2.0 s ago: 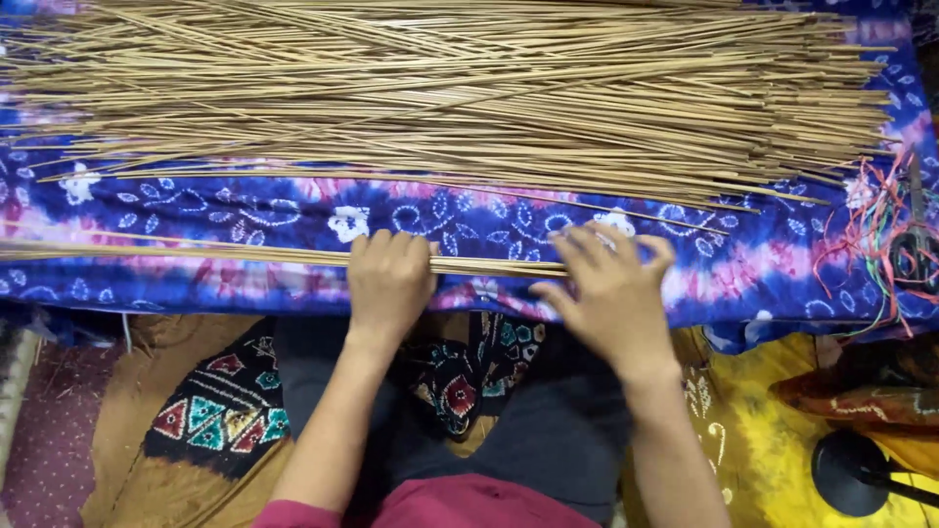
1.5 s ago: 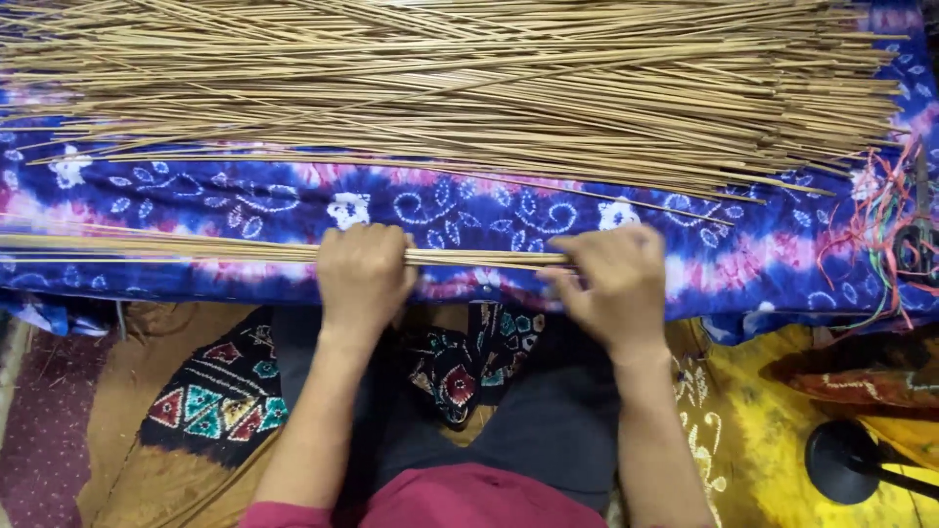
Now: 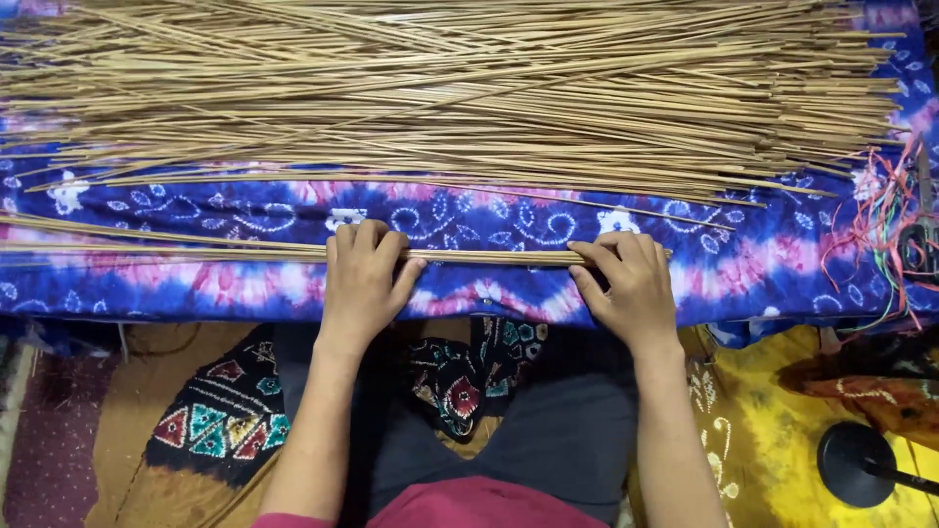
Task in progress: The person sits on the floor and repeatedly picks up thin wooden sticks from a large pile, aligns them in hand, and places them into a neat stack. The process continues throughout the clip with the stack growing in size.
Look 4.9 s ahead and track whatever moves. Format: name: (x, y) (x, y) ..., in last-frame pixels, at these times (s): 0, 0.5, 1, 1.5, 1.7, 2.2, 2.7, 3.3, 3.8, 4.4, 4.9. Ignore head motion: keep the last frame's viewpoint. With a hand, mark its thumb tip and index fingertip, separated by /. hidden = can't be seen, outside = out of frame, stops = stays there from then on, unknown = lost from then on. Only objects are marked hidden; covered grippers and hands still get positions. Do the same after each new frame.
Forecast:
small bundle of thin wooden sticks: (337, 254) (321, 254) (316, 260) stops
single thin wooden stick: (425, 180) (425, 180) (403, 206) (398, 210) (404, 243) (408, 218) (413, 223) (408, 216) (415, 227) (417, 237) (418, 224)
left hand: (423, 261)/(403, 248) (413, 242)/(387, 224) (412, 245)/(382, 229) (404, 252)/(360, 207) (416, 249)/(382, 230) (411, 218)/(389, 229) (431, 220)/(420, 225) (406, 215)/(402, 216) (423, 224)/(422, 222) (430, 238)/(419, 232) (414, 221)/(403, 215)
right hand: (569, 267)/(574, 250) (613, 229)/(601, 221) (601, 222)/(601, 222) (644, 227)/(618, 223) (614, 234)/(581, 225) (579, 222)/(558, 216) (550, 219)/(532, 214) (557, 206)/(538, 208) (540, 211)/(526, 217) (515, 224)/(511, 225) (521, 217)/(511, 216)

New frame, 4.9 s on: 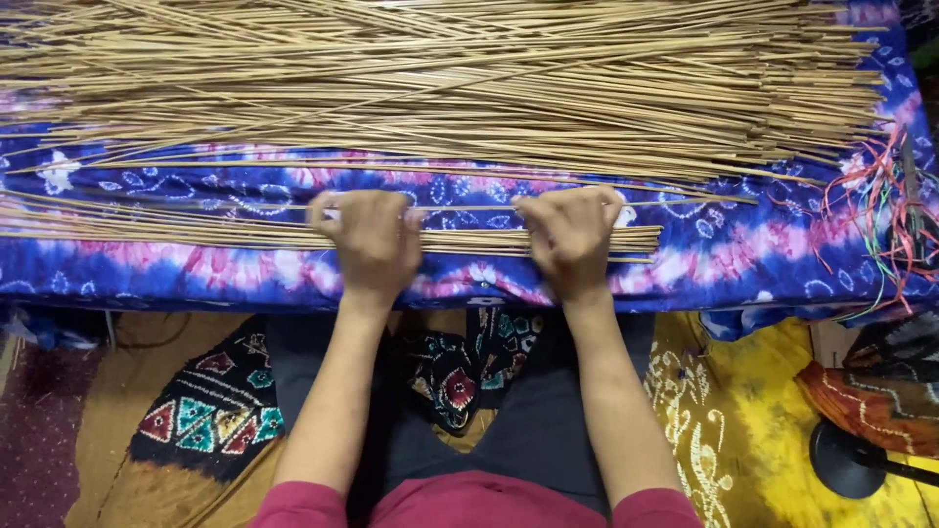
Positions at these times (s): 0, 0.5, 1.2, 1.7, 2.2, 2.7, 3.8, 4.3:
single thin wooden stick: (423, 208) (415, 196) (412, 207) (408, 191) (418, 220) (421, 214) (423, 212) (422, 202)
left hand: (419, 203)/(408, 199) (410, 194)/(397, 191) (423, 203)/(416, 207) (401, 192)/(389, 192) (435, 217)/(430, 218) (426, 210)/(418, 208) (424, 210)/(406, 205) (403, 201)/(395, 197)
right hand: (524, 203)/(515, 201) (540, 196)/(541, 188) (535, 200)/(522, 199) (571, 191)/(569, 189) (512, 219)/(516, 216) (526, 206)/(519, 208) (531, 208)/(527, 203) (551, 195)/(549, 194)

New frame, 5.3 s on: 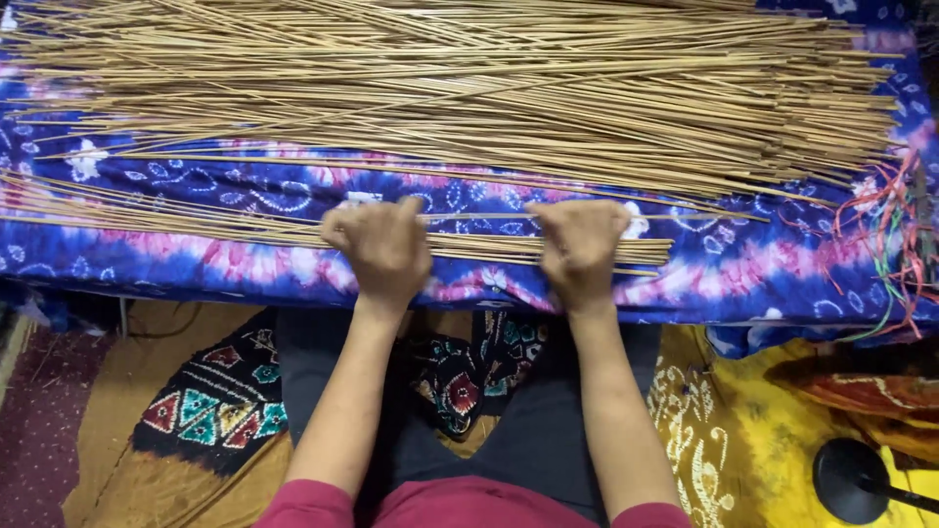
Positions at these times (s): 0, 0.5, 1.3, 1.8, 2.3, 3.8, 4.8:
single thin wooden stick: (428, 217) (433, 217) (387, 219) hidden hidden hidden hidden
left hand: (412, 209)/(419, 200) (430, 213)/(423, 212) (420, 220)/(412, 202) (467, 256)/(450, 226) (462, 243)/(432, 237) (462, 244)/(429, 235) (483, 244)/(460, 232)
right hand: (541, 205)/(530, 205) (524, 211)/(523, 207) (623, 228)/(613, 218) (597, 268)/(609, 234) (613, 257)/(609, 239) (712, 234)/(678, 185) (630, 249)/(617, 239)

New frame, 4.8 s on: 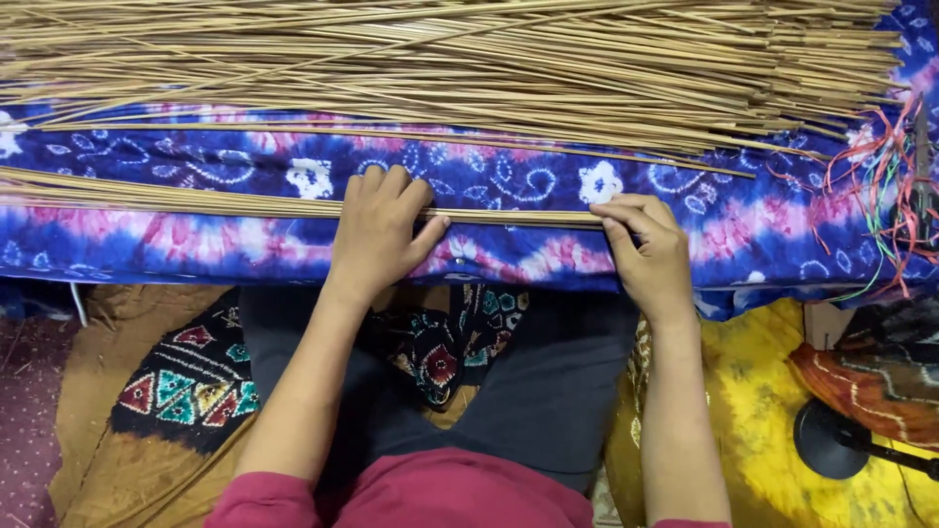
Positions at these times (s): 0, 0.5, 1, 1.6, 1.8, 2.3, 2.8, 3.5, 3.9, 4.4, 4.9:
single thin wooden stick: (399, 135) (399, 135) (399, 135) (399, 135) (399, 135) (401, 122) (394, 132) (369, 163) (348, 239) (332, 246) (325, 250)
left hand: (447, 218)/(422, 206) (449, 214)/(423, 209) (439, 203)/(413, 209) (444, 199)/(419, 198) (417, 162)/(408, 163) (418, 142)/(407, 131) (413, 145)/(402, 136) (337, 161)/(335, 166) (393, 228)/(389, 229) (327, 244)/(315, 248) (301, 248)/(291, 253)
right hand: (603, 221)/(590, 210) (601, 220)/(594, 207) (572, 222)/(569, 212) (574, 215)/(578, 203) (608, 188)/(596, 186) (561, 152)/(563, 137) (557, 154)/(554, 147) (584, 175)/(559, 174) (514, 246)/(482, 234) (566, 258)/(537, 240) (556, 248)/(550, 250)

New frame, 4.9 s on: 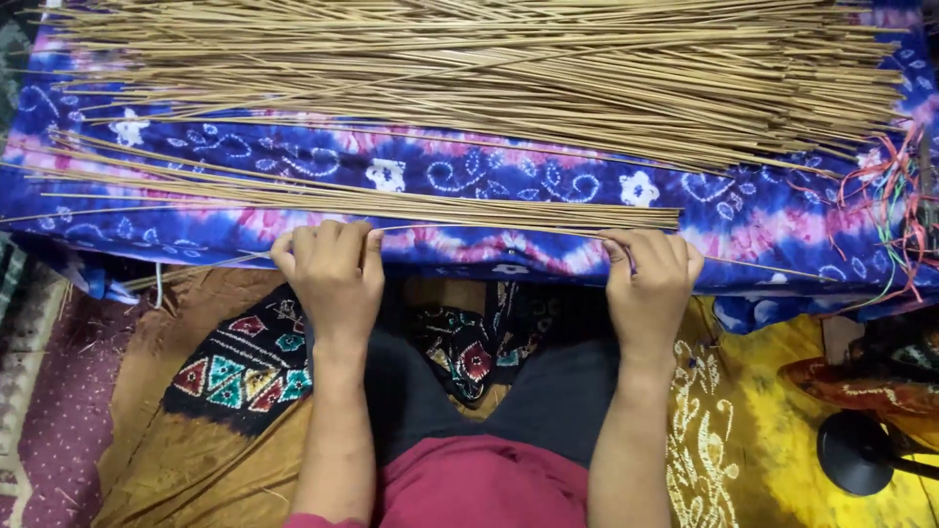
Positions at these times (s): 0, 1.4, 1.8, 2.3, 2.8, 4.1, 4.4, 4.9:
single thin wooden stick: (403, 227) (420, 269) (417, 259) (431, 243) (411, 272) (413, 283) (420, 266) (422, 264)
left hand: (379, 227)/(370, 231) (457, 259)/(445, 274) (444, 250)/(425, 257) (414, 237)/(394, 248) (465, 269)/(447, 272) (469, 276)/(454, 286) (429, 256)/(413, 264) (491, 263)/(479, 263)
right hand: (607, 238)/(602, 239) (552, 263)/(536, 263) (590, 249)/(588, 254) (604, 247)/(608, 251) (538, 262)/(536, 266) (532, 274)/(518, 276) (588, 260)/(578, 264) (548, 265)/(548, 271)

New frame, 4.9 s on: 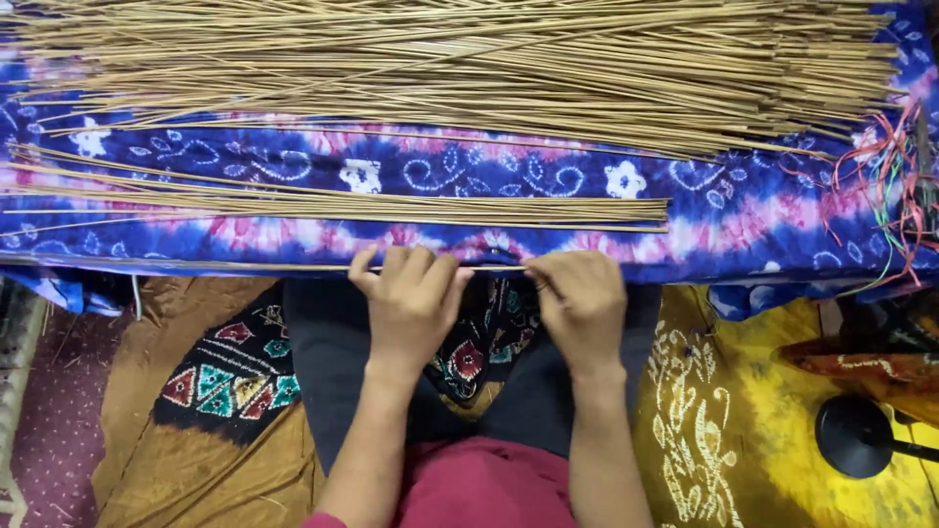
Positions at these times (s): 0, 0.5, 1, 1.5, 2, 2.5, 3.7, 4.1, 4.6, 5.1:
single thin wooden stick: (396, 268) (396, 274) (399, 245) (393, 251) (389, 264) (381, 273) (415, 288) (414, 286) (414, 292) (388, 273)
left hand: (468, 264)/(456, 265) (436, 269)/(413, 278) (363, 245)/(333, 257) (389, 239)/(373, 251) (469, 259)/(449, 268) (437, 268)/(424, 270) (472, 277)/(461, 286) (434, 283)/(423, 284) (453, 281)/(449, 284) (442, 268)/(432, 269)
right hand: (527, 263)/(526, 270) (543, 265)/(529, 275) (578, 251)/(580, 257) (572, 256)/(579, 257) (535, 268)/(543, 269) (522, 263)/(514, 271) (484, 276)/(480, 282) (496, 276)/(475, 279) (490, 271)/(478, 280) (525, 260)/(511, 265)

